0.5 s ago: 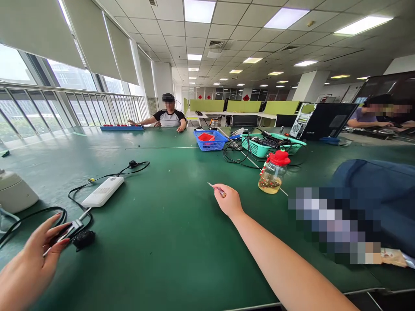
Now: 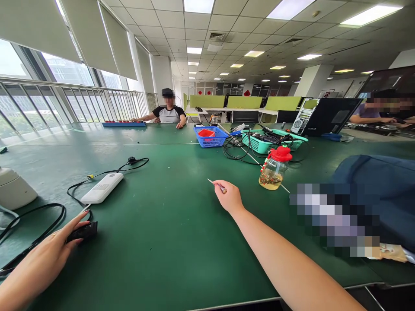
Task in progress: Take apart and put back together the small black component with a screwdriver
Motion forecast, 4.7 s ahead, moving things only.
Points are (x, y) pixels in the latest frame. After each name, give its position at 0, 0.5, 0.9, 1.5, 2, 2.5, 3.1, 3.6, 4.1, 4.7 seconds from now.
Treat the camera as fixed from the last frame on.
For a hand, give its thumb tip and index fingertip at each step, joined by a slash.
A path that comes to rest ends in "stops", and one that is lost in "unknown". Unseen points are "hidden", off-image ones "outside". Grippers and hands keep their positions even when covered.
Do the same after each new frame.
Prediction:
black component housing: (84, 232) (92, 230) (195, 195) stops
left hand: (80, 232)/(87, 210) (91, 225)/(98, 222) (195, 198)/(198, 194) (194, 201)/(194, 194) (195, 200)/(194, 194) (196, 199)/(194, 193) (196, 199)/(196, 193) stops
right hand: (217, 185)/(212, 185) (216, 186)/(211, 185) (216, 184)/(213, 187) (216, 176)/(217, 186) (220, 172)/(221, 186) (218, 173)/(220, 185) (217, 174)/(218, 186) (217, 175)/(218, 187) (218, 178)/(220, 189) (220, 179)/(220, 191)

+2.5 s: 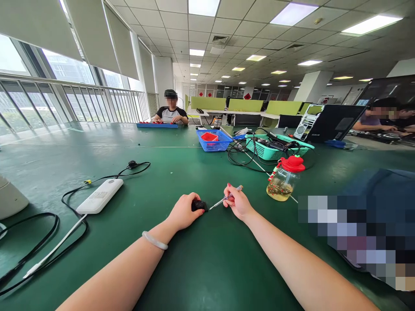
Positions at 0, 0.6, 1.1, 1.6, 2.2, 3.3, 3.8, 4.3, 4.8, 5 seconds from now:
screwdriver with clear handle: (226, 198) (226, 197) (226, 198) (228, 202) (228, 203) (222, 213) (215, 229) (213, 226) (214, 226) (213, 230)
right hand: (228, 183)/(229, 197) (227, 184)/(228, 197) (227, 186)/(228, 198) (229, 189)/(230, 202) (231, 192)/(231, 204) (219, 212)/(216, 218) (212, 228)/(209, 234) (211, 228)/(209, 231) (211, 228)/(209, 231) (211, 234)/(210, 238)

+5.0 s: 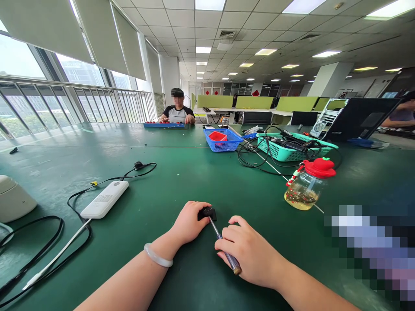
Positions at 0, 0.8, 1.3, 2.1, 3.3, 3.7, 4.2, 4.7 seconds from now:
screwdriver with clear handle: (224, 244) (227, 236) (226, 237) (228, 229) (234, 215) (236, 220) (233, 221) (229, 218)
left hand: (207, 218)/(212, 207) (208, 218)/(211, 205) (206, 218)/(211, 206) (208, 218)/(212, 206) (209, 221)/(212, 206) (209, 222)/(211, 205) (210, 221)/(211, 206) (212, 226)/(214, 210)
right hand: (222, 249)/(221, 254) (225, 235)/(222, 242) (223, 238)/(221, 244) (226, 230)/(222, 235) (230, 212)/(226, 215) (233, 220)/(234, 224) (230, 220)/(228, 221) (235, 219)/(227, 203)

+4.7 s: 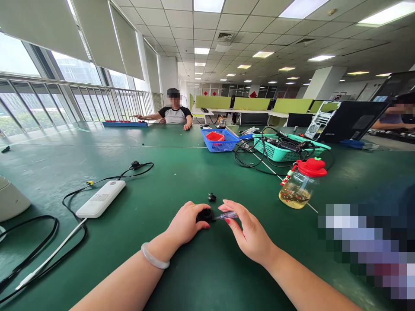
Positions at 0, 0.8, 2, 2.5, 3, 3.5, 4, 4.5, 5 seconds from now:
screwdriver with clear handle: (224, 216) (222, 222) (229, 212) (239, 206) (240, 197) (234, 198) (228, 202) (235, 205) (239, 217)
black component housing: (206, 216) (207, 216) (206, 217) (205, 211) (205, 215) (204, 217) (198, 213) (205, 217) (209, 226)
left hand: (209, 224)/(210, 209) (208, 224)/(212, 207) (208, 225)/(213, 209) (205, 216)/(210, 203) (192, 211)/(196, 203) (208, 225)/(212, 204) (200, 216)/(203, 212) (209, 225)/(215, 210) (216, 234)/(223, 225)
right hand: (231, 217)/(222, 201) (229, 224)/(215, 221) (236, 214)/(228, 210) (246, 209)/(245, 206) (245, 194)/(251, 197) (237, 199)/(243, 201) (233, 203)/(238, 205) (247, 195)/(248, 194) (247, 192)/(245, 192)

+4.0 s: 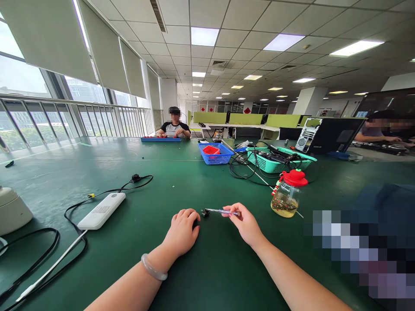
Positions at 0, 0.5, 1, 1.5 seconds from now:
screwdriver with clear handle: (222, 212) (228, 214) (232, 226) (235, 235)
black component housing: (195, 224) (202, 227) (205, 236) (184, 234)
left hand: (196, 226)/(200, 222) (205, 235)/(211, 220) (211, 243)/(218, 234) (188, 237)/(193, 232)
right hand: (227, 212)/(231, 214) (239, 204)/(240, 204) (238, 201)/(238, 202) (230, 209)/(226, 207)

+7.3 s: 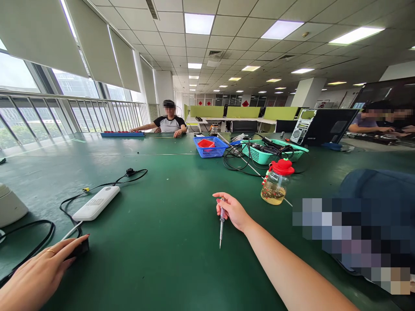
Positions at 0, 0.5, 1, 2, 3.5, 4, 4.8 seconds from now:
screwdriver with clear handle: (222, 223) (222, 221) (219, 209) (216, 196) (204, 225) (205, 218) (206, 220)
black component housing: hidden hidden (130, 253) (194, 204) stops
right hand: (216, 199)/(213, 196) (215, 199)/(212, 197) (225, 191)/(224, 188) (225, 189)/(224, 192) (211, 235)/(201, 235) (204, 220)/(198, 220) (205, 222)/(200, 223)

